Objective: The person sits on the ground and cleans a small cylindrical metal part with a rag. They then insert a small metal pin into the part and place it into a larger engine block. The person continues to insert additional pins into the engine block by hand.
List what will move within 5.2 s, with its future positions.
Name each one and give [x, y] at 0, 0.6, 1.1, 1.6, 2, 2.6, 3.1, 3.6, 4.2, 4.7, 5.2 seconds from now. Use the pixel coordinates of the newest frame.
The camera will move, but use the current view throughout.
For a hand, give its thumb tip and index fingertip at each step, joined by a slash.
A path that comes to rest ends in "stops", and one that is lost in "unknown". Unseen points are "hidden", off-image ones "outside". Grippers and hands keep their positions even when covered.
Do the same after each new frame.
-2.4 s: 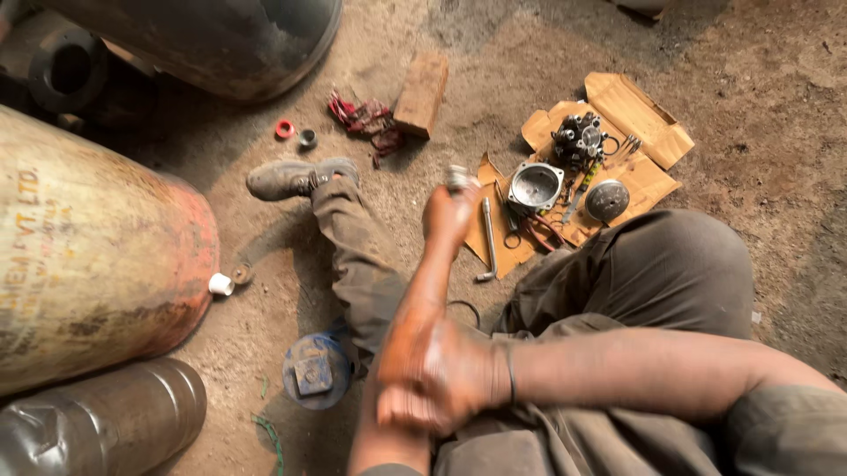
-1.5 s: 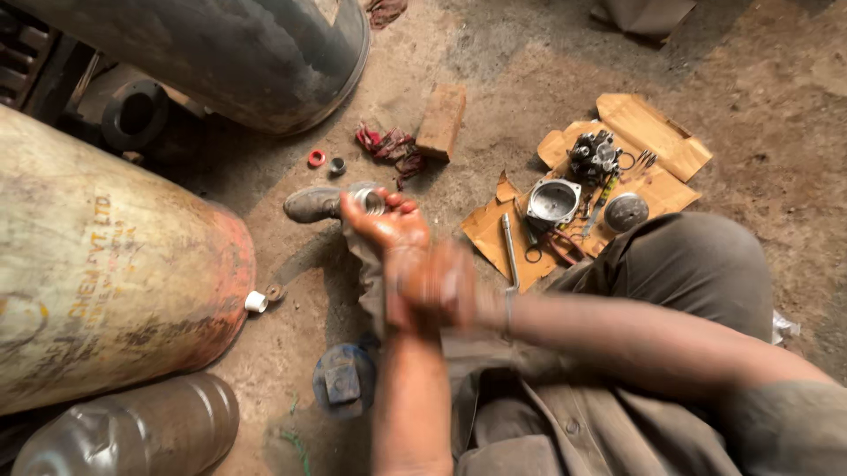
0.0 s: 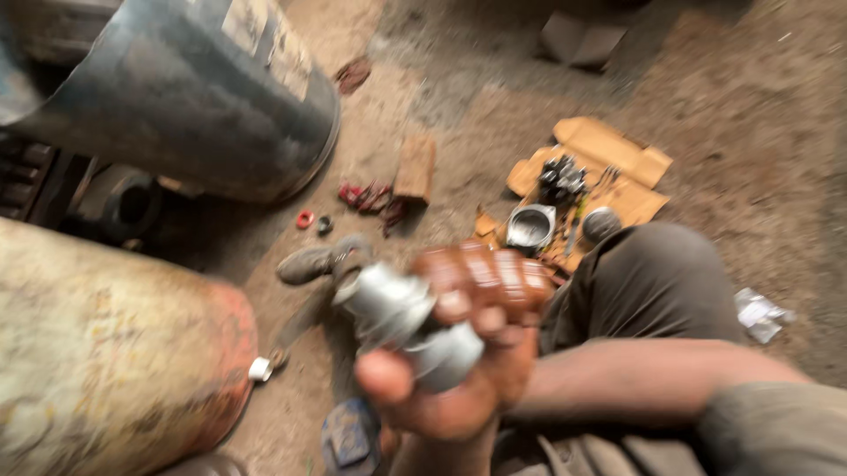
small cylindrical metal part: [410, 327] [529, 327] [474, 293] [442, 273] [482, 325] [557, 287] [457, 267] [329, 366] [350, 385] [461, 393] [449, 378]
brown sandpaper sheet: hidden hidden [700, 245] [700, 245] [666, 270] [640, 289] [718, 172] [401, 320] [426, 309] [433, 315] [467, 350]
left hand: [353, 371]/[440, 319] [439, 249]/[447, 249] [477, 306]/[452, 296] [459, 271]/[456, 283] [476, 323]/[496, 329] [583, 300]/[574, 289] [469, 272]/[472, 262] [345, 373]/[341, 339] [384, 381]/[360, 361] [466, 417]/[443, 366] [464, 399]/[446, 370]
right hand: [469, 411]/[430, 320] [521, 348]/[535, 311] [417, 271]/[436, 260] [423, 306]/[432, 282] [641, 208]/[635, 211] [631, 295]/[641, 309] [730, 209]/[726, 209] [457, 308]/[455, 301] [456, 322]/[446, 309] [468, 334]/[467, 332] [467, 330]/[465, 325]

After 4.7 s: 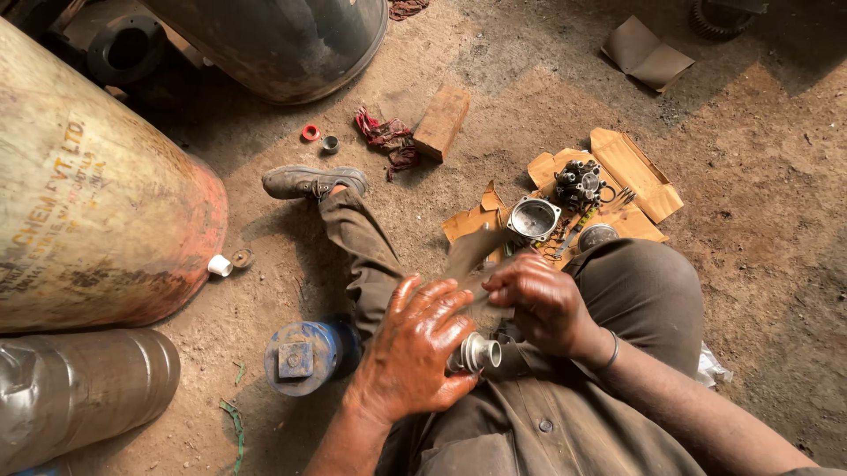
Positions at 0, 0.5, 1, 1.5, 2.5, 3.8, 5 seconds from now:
small cylindrical metal part: [475, 353] [467, 335] [458, 310] [333, 318] [432, 305] [450, 306] [473, 327]
brown sandpaper sheet: [476, 271] [496, 316] [491, 344] [389, 317] hidden hidden hidden
small torn piece of sandpaper: hidden hidden hidden [580, 206] [494, 290] [784, 294] [504, 290]
left hand: [472, 376]/[467, 323] [477, 359]/[466, 327] [471, 337]/[474, 314] [352, 329]/[355, 316] [446, 314]/[444, 288] [461, 309]/[461, 290] [483, 309]/[475, 301]
right hand: [499, 301]/[501, 299] [494, 297]/[491, 291] [486, 306]/[491, 304] [592, 188]/[586, 196] [512, 294]/[491, 279] [762, 316]/[755, 312] [498, 345]/[488, 308]

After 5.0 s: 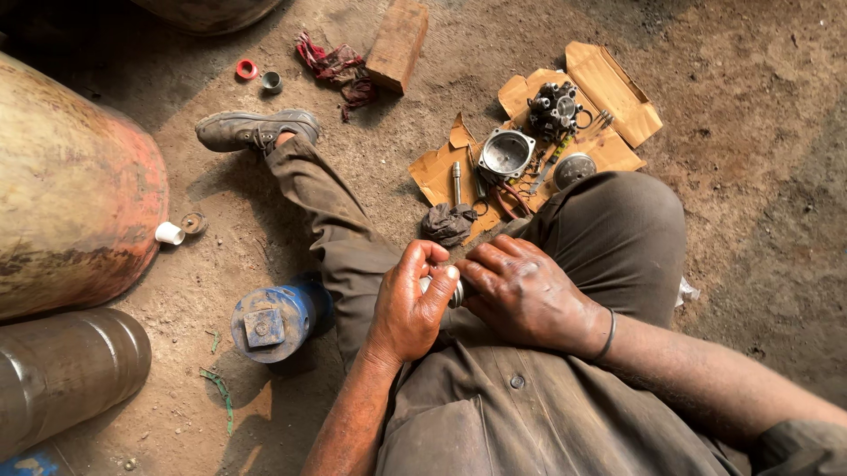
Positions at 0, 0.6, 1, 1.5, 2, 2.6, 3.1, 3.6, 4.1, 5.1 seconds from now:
small cylindrical metal part: [442, 287] [435, 315] [434, 285] [440, 324] [434, 297] [444, 300] hidden hidden hidden [455, 274]
small torn piece of sandpaper: [474, 245] [470, 281] [468, 308] [464, 344] [462, 290] hidden hidden hidden hidden hidden
left hand: [452, 267]/[443, 258] [422, 282]/[424, 295] [420, 257]/[426, 274] [424, 301]/[432, 306] [418, 271]/[430, 283] [427, 285]/[436, 285] [463, 256]/[468, 247] unknown
right hand: [470, 304]/[457, 266] [452, 317]/[460, 346] [447, 315]/[454, 284] [463, 317]/[466, 358] [454, 306]/[452, 303] [463, 302]/[451, 293] [479, 297]/[471, 287] [478, 298]/[474, 290] [480, 304]/[473, 294] [480, 294]/[472, 260]

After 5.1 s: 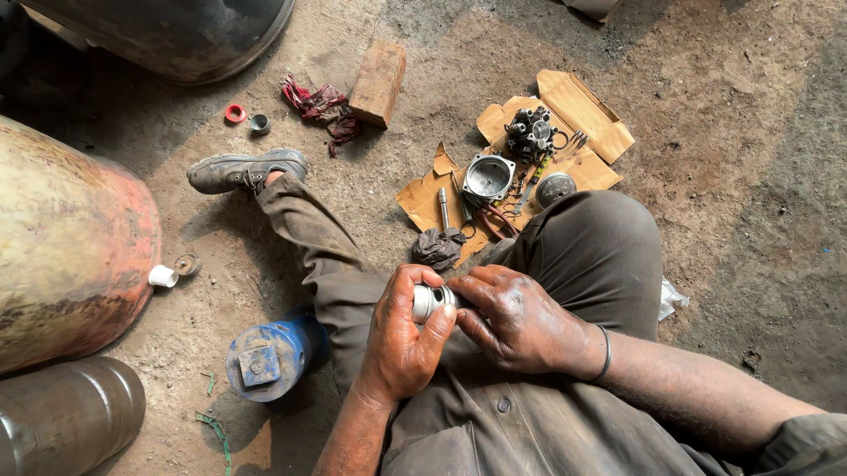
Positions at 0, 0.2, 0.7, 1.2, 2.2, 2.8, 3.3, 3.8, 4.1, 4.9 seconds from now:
small cylindrical metal part: [433, 303] [431, 300] [426, 303] [412, 287] [410, 292] [418, 294] [423, 297] [417, 297] [416, 297] [426, 297]
small torn piece of sandpaper: hidden hidden hidden hidden hidden [444, 305] [451, 308] [466, 260] [482, 262] [451, 303]
left hand: [448, 308]/[437, 283] [444, 292]/[435, 281] [430, 289]/[431, 287] [415, 267]/[417, 271] [417, 272]/[414, 275] [423, 270]/[421, 275] [429, 272]/[426, 279] [421, 277]/[420, 282] [426, 282]/[419, 282] [438, 278]/[429, 283]
right hand: [459, 321]/[449, 287] [455, 323]/[451, 294] [451, 323]/[461, 325] [436, 316]/[448, 295] [450, 304]/[433, 284] [445, 299]/[437, 300] [448, 290]/[446, 322] [472, 268]/[452, 257] [484, 259]/[471, 257] [455, 305]/[442, 287]

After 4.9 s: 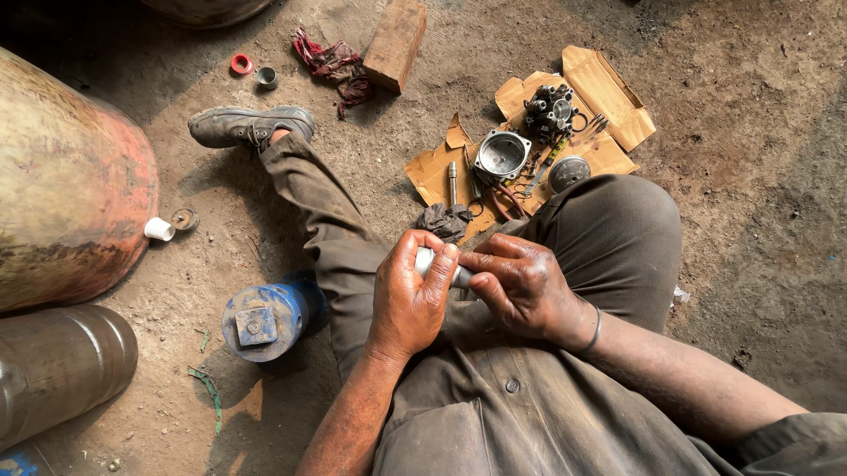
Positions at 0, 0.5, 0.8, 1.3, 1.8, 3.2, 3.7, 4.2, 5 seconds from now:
small cylindrical metal part: [439, 267] [439, 268] [437, 269] [437, 268] [438, 264] [439, 289] [432, 279] [426, 265] [439, 290]
left hand: [453, 248]/[443, 252] [460, 249]/[445, 253] [457, 249]/[444, 255] [456, 250]/[447, 257] [462, 248]/[451, 252] [452, 268]/[449, 272] [440, 259]/[436, 263] [440, 240]/[429, 249] [450, 268]/[443, 270]
right hand: [470, 277]/[457, 258] [465, 284]/[470, 274] [460, 296]/[475, 279] [458, 303]/[462, 288] [460, 305]/[466, 284] [451, 308]/[454, 325] [443, 314]/[452, 316] [445, 301]/[454, 291] [452, 305]/[463, 332]

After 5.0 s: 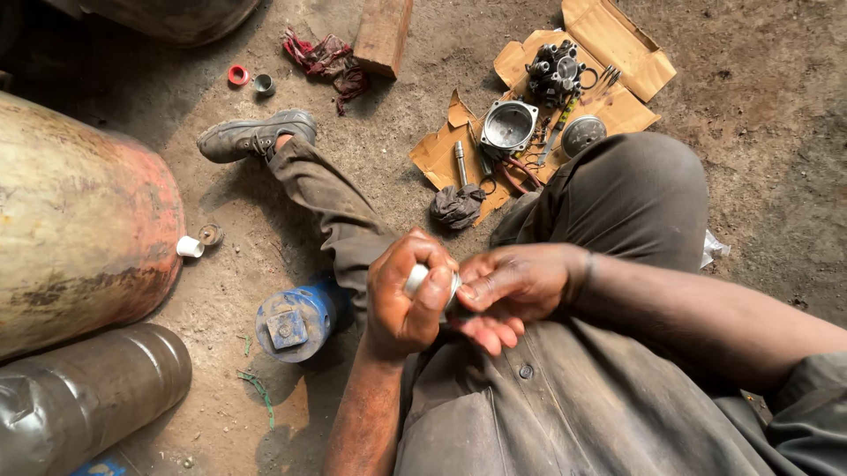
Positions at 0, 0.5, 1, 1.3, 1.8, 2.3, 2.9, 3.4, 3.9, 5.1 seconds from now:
small cylindrical metal part: [433, 284] [428, 264] [416, 271] [436, 264] [462, 273] [461, 271] [435, 267] [435, 253] [442, 254] [452, 270]
small torn piece of sandpaper: hidden hidden [474, 217] [471, 241] [475, 223] [479, 207] [478, 209] [477, 220] [495, 225] hidden
left hand: [439, 262]/[436, 264] [437, 240]/[434, 248] [414, 266]/[413, 253] [449, 274]/[430, 249] [486, 276]/[465, 256] [484, 288]/[451, 269] [414, 242]/[444, 238] [429, 257]/[434, 218] [442, 256]/[441, 223] [473, 268]/[450, 227]
right hand: [453, 296]/[470, 320] [445, 298]/[461, 290] [477, 212]/[463, 238] [473, 236]/[460, 241] [469, 239]/[472, 247] [475, 218]/[473, 220] [479, 212]/[474, 222] [486, 225]/[470, 214] [497, 222]/[490, 223] [475, 251]/[472, 248]

